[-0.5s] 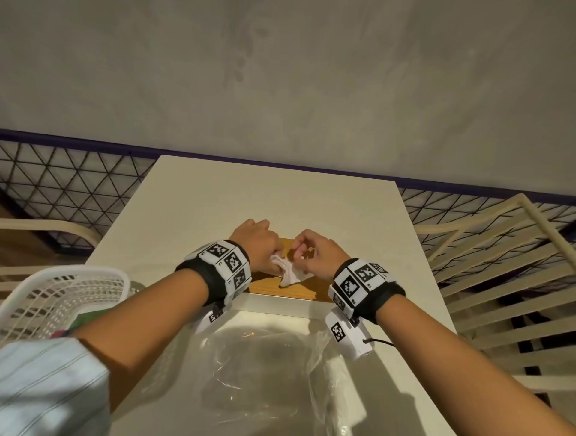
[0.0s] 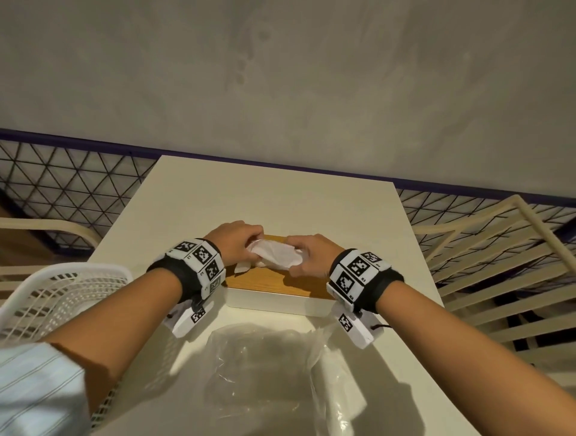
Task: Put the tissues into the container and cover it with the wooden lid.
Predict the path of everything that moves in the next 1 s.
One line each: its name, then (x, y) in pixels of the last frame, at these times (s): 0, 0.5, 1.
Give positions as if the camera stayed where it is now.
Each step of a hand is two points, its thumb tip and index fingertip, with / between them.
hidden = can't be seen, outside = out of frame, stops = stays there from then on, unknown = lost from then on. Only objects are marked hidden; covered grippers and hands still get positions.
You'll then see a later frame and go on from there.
white tissue: (275, 255) (284, 253) (292, 247)
left hand: (262, 257)/(261, 246) (243, 245)/(238, 248) (236, 242)/(235, 229)
right hand: (285, 272)/(280, 257) (319, 257)/(324, 247) (328, 265)/(344, 248)

